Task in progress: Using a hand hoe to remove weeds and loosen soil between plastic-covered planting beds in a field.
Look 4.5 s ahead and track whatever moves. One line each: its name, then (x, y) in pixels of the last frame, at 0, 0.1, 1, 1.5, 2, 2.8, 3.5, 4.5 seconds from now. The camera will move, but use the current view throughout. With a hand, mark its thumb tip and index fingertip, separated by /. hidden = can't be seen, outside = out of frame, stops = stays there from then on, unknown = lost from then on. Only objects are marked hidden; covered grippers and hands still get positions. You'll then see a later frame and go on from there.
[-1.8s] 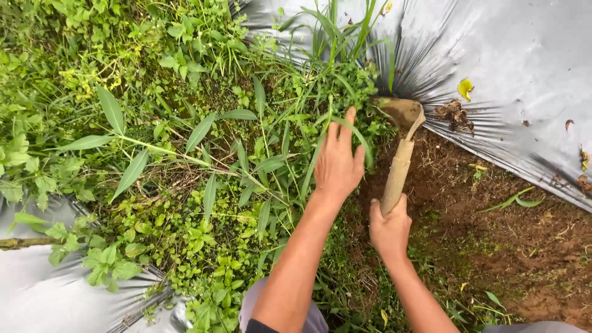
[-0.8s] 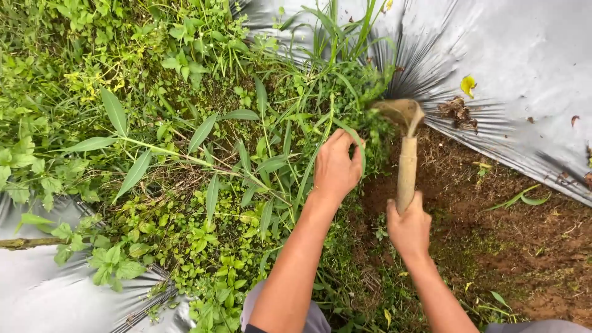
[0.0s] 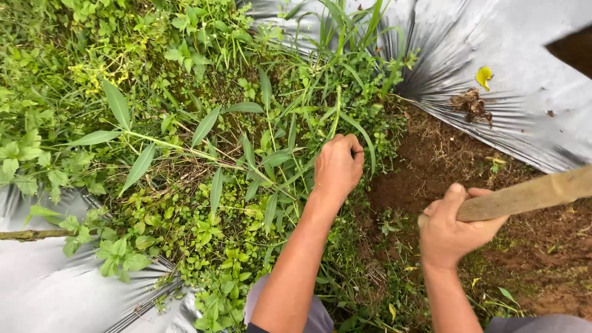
hand hoe with wooden handle: (560, 187) (450, 153) (490, 141) (423, 134) (392, 160) (479, 149) (410, 163) (424, 153)
left hand: (351, 158)/(361, 161) (352, 155)/(357, 159) (338, 152)/(341, 150) (337, 152)/(341, 149) (342, 157)/(345, 145) (321, 176)/(342, 149) (306, 171)/(320, 174) (308, 171)/(314, 168)
right hand: (461, 187)/(475, 191) (403, 202)/(414, 197) (416, 191)/(424, 187) (386, 188)/(392, 183) (366, 216)/(373, 211) (406, 198)/(418, 197) (381, 222)/(387, 222) (389, 208)/(395, 203)

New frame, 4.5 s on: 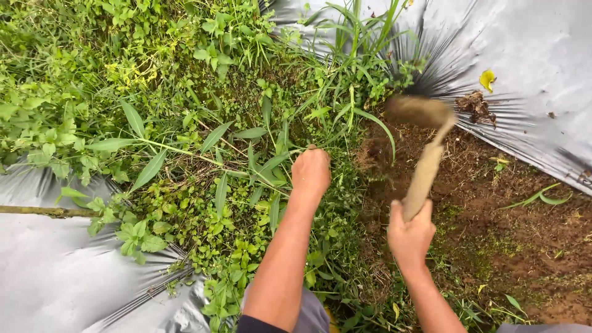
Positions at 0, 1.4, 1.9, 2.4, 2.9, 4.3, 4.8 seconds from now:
hand hoe with wooden handle: (432, 154) (430, 118) (396, 162) (413, 132) (374, 145) (405, 163) (385, 179)
left hand: (320, 170)/(325, 167) (319, 169)/(326, 163) (320, 174)/(327, 169) (325, 185)/(329, 184) (329, 191)/(331, 191) (324, 206)/(324, 208) (305, 206)/(303, 209)
right hand: (397, 206)/(402, 201) (398, 173)/(400, 168) (379, 216)/(384, 211) (381, 185)/(387, 183) (373, 193)/(378, 188) (384, 209)/(393, 211) (375, 225)/(383, 223)

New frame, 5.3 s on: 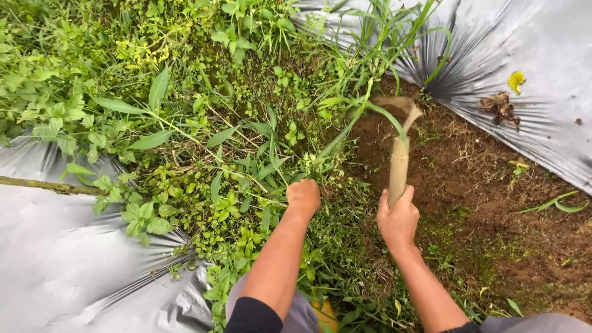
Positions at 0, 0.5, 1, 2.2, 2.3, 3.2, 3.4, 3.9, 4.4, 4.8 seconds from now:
hand hoe with wooden handle: (401, 148) (373, 163) (359, 167) (385, 183) (390, 187) (374, 189) (386, 189) (384, 219) (381, 178) (372, 170)
left hand: (310, 199)/(308, 203) (310, 199)/(309, 202) (310, 202)/(310, 205) (327, 215)/(332, 194) (329, 213)/(332, 197) (331, 213)/(333, 200) (332, 212)/(335, 197) (331, 216)/(330, 209) (329, 219)/(327, 214) (333, 217)/(329, 215)
right hand: (382, 194)/(394, 191) (372, 212)/(382, 206) (371, 213)/(376, 208) (381, 234)/(388, 224) (380, 235)/(386, 233) (375, 237)/(382, 232) (379, 235)/(387, 232) (371, 261)/(380, 261) (370, 223)/(380, 220) (368, 217)/(375, 212)

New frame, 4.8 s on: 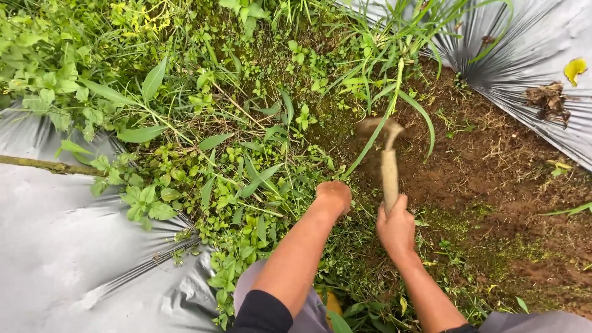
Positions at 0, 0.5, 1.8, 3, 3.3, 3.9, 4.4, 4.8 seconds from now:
hand hoe with wooden handle: (388, 159) (371, 162) (402, 184) (370, 171) (365, 183) (357, 168) (354, 212) (359, 224)
left hand: (343, 206)/(338, 203) (343, 205)/(338, 205) (335, 210)/(334, 209) (328, 211)/(327, 214) (330, 210)/(328, 214) (327, 211)/(325, 216) (336, 214)/(335, 210) (355, 207)/(354, 206)
right hand: (382, 209)/(389, 203) (372, 212)/(380, 204) (382, 229)/(388, 231) (361, 224)/(372, 216) (359, 235)/(370, 227) (354, 217)/(363, 211) (357, 256)/(362, 250) (355, 252)/(362, 245)

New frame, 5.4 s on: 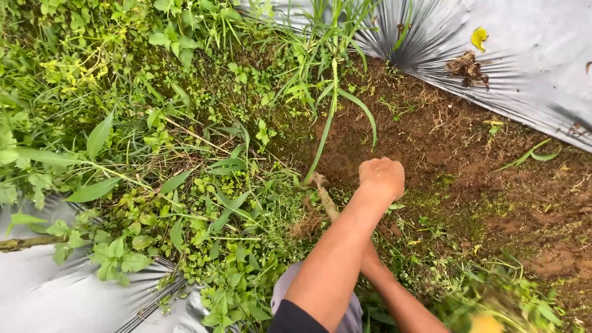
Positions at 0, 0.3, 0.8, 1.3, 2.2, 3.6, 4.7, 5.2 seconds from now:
hand hoe with wooden handle: (327, 200) (334, 225) (369, 167) (361, 169) (388, 72) (461, 59) (353, 129) (381, 56)
clump of long-bladed grass weed: (335, 60) (335, 60) (335, 60) (323, 6) (311, 63) (306, 72) (303, 49) (303, 55)
left hand: (391, 185)/(390, 189) (374, 160)/(363, 173) (354, 124)/(357, 114) (351, 79)/(358, 22) (312, 111)/(310, 89) (284, 142)/(296, 111) (297, 103)/(290, 77) (293, 94)/(296, 90)
right hand: (344, 244)/(349, 248) (328, 243)/(335, 243) (356, 214)/(364, 221) (353, 215)/(360, 219) (367, 129)/(376, 131) (391, 117)/(400, 115) (350, 182)/(355, 180) (356, 122)/(370, 123)

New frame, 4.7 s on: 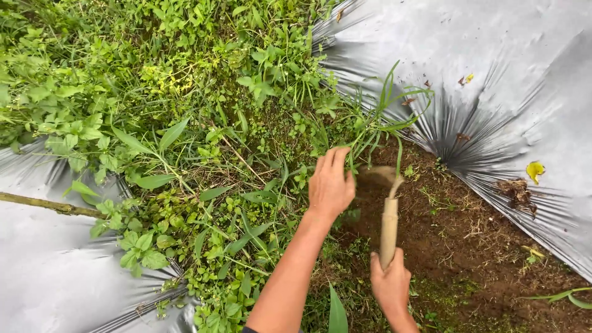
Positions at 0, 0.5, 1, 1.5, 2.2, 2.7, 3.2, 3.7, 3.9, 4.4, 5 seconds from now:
hand hoe with wooden handle: (390, 207) (438, 160) (429, 152) (412, 152) (411, 155) (385, 168) (362, 191) (370, 199) (369, 193) (380, 153) (348, 136)
clump of long-bladed grass weed: (368, 131) (366, 133) (366, 139) (356, 141) (357, 153) (351, 155) (345, 176) (334, 185) (324, 190) (339, 180) (334, 183)
left hand: (347, 171)/(348, 148) (345, 161)/(349, 158) (343, 170)/(345, 167) (338, 177)/(340, 181) (331, 183)/(334, 177) (331, 189)/(335, 182) (320, 193)/(330, 194) (315, 211)/(319, 219) (310, 218)/(315, 225) (325, 195)/(323, 198) (326, 190)/(326, 195)
right hand: (373, 257)/(379, 256) (397, 209)/(410, 214) (389, 194)/(402, 193) (380, 208)/(394, 207) (374, 208)/(387, 205) (371, 221)/(384, 218) (363, 244)/(372, 243) (370, 252)/(376, 249) (366, 243)/(370, 243) (361, 204)/(373, 201) (346, 188)/(357, 181)

